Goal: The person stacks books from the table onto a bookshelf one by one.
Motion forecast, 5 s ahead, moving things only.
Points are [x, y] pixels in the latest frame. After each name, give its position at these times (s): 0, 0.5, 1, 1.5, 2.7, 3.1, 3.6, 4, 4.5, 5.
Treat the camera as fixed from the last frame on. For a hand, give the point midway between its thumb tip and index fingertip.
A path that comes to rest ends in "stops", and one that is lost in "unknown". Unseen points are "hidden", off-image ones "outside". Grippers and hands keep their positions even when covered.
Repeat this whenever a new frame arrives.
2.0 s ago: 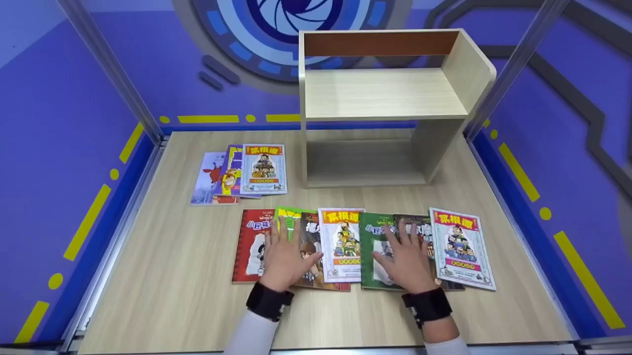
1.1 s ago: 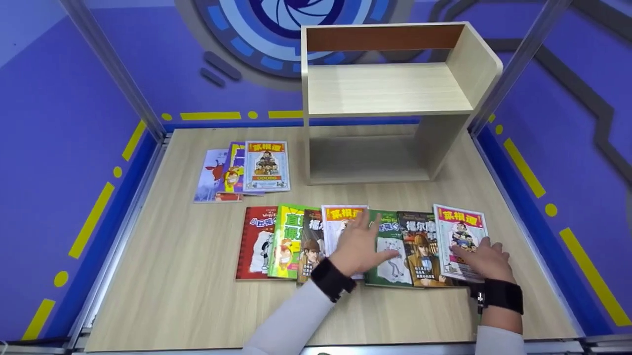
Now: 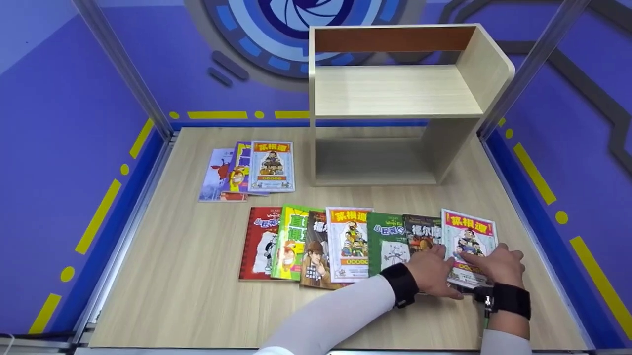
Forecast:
white book with red and yellow title: [471, 248] [475, 251] [472, 251] [414, 257] [370, 224] [373, 224] [376, 226] [371, 211] [370, 198] [377, 187]
left hand: [461, 280] [458, 281] [452, 261] [405, 219] [339, 215] [342, 220] [346, 220] [342, 206] [349, 200] [359, 193]
right hand: [483, 256] [496, 255] [499, 249] [432, 243] [413, 224] [410, 226] [413, 227] [413, 214] [402, 209] [401, 201]

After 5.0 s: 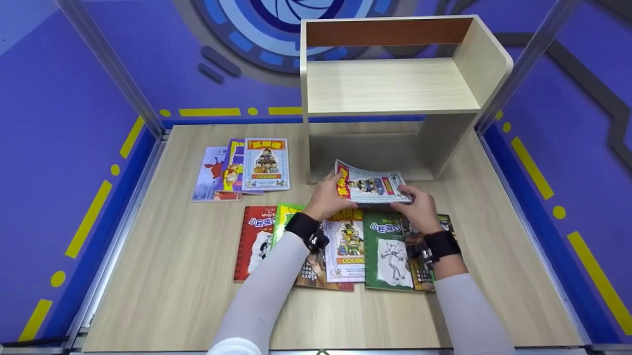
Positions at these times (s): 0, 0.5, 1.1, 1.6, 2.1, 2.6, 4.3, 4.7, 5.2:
white book with red and yellow title: [372, 184] [369, 177] [365, 175] [364, 174] [363, 172] [363, 170] [363, 161] stops
left hand: [354, 191] [352, 187] [351, 194] [347, 193] [345, 190] [343, 191] [337, 186] [343, 182] [365, 211]
right hand: [398, 198] [397, 189] [394, 183] [393, 188] [394, 188] [395, 187] [397, 181] [399, 181] [396, 206]

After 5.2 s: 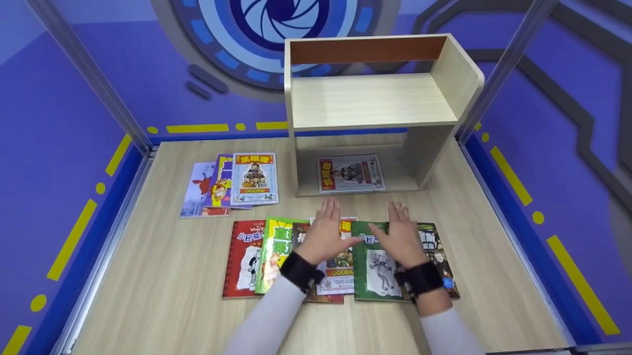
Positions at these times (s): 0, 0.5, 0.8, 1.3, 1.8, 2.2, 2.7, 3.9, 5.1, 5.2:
dark detective book: [424, 259] [424, 259] [424, 259] [421, 258] [421, 261] [421, 262] [409, 261] [368, 271] [363, 241] [364, 242]
left hand: [353, 222] [362, 242] [385, 245] [410, 254] [407, 255] [403, 255] [394, 253] [346, 235] [336, 236] [335, 237]
right hand: [383, 216] [387, 239] [414, 242] [441, 257] [442, 260] [442, 259] [426, 261] [389, 256] [393, 243] [394, 246]

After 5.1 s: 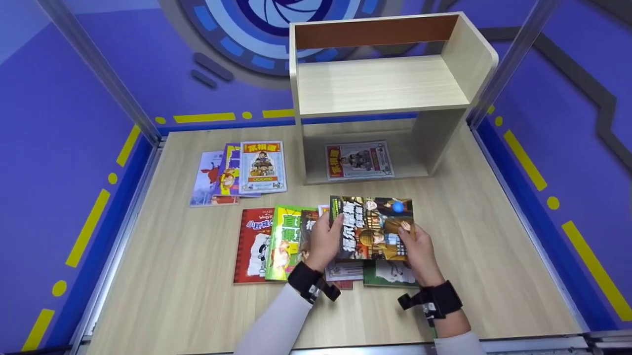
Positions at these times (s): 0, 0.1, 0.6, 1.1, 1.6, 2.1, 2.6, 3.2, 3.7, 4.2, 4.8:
dark detective book: [371, 228] [373, 229] [376, 222] [367, 214] [366, 198] [366, 178] [364, 178] [363, 174] [360, 169] [360, 166] [357, 159]
left hand: [345, 223] [343, 224] [342, 214] [339, 212] [343, 205] [348, 183] [346, 188] [342, 185] [340, 183] [339, 184] [336, 179]
right hand: [402, 230] [403, 232] [412, 220] [397, 224] [393, 211] [392, 189] [389, 188] [388, 185] [390, 182] stops

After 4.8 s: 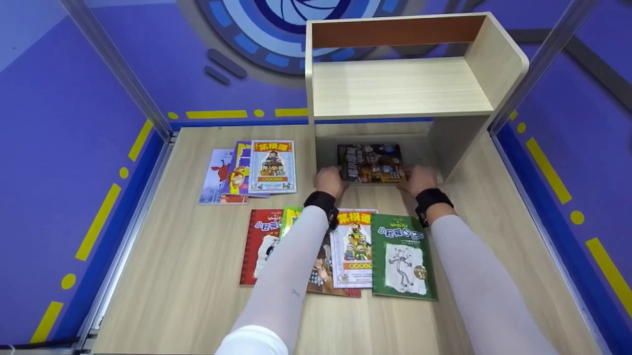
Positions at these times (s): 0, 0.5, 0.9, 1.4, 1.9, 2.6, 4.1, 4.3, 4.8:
left hand: [347, 182] [344, 180] [343, 179] [351, 187] [368, 227] [380, 247] [388, 259] [386, 253] [372, 225]
right hand: [406, 186] [406, 186] [408, 184] [403, 182] [406, 229] [421, 248] [426, 252] [428, 250] [420, 249]

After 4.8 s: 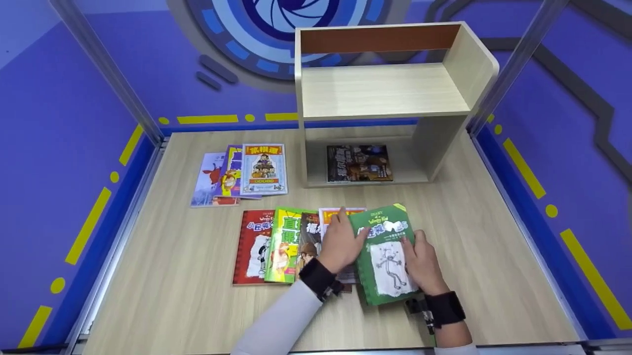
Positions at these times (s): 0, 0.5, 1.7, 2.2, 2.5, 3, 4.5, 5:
green Wimpy Kid book: [385, 254] [378, 271] [382, 239] [376, 237] [374, 234] [374, 211] [363, 173] [363, 173]
left hand: [361, 221] [373, 234] [352, 228] [347, 225] [351, 233] [349, 219] [342, 187] [341, 185]
right hand: [407, 243] [394, 250] [416, 237] [413, 236] [409, 237] [404, 221] [388, 185] [390, 184]

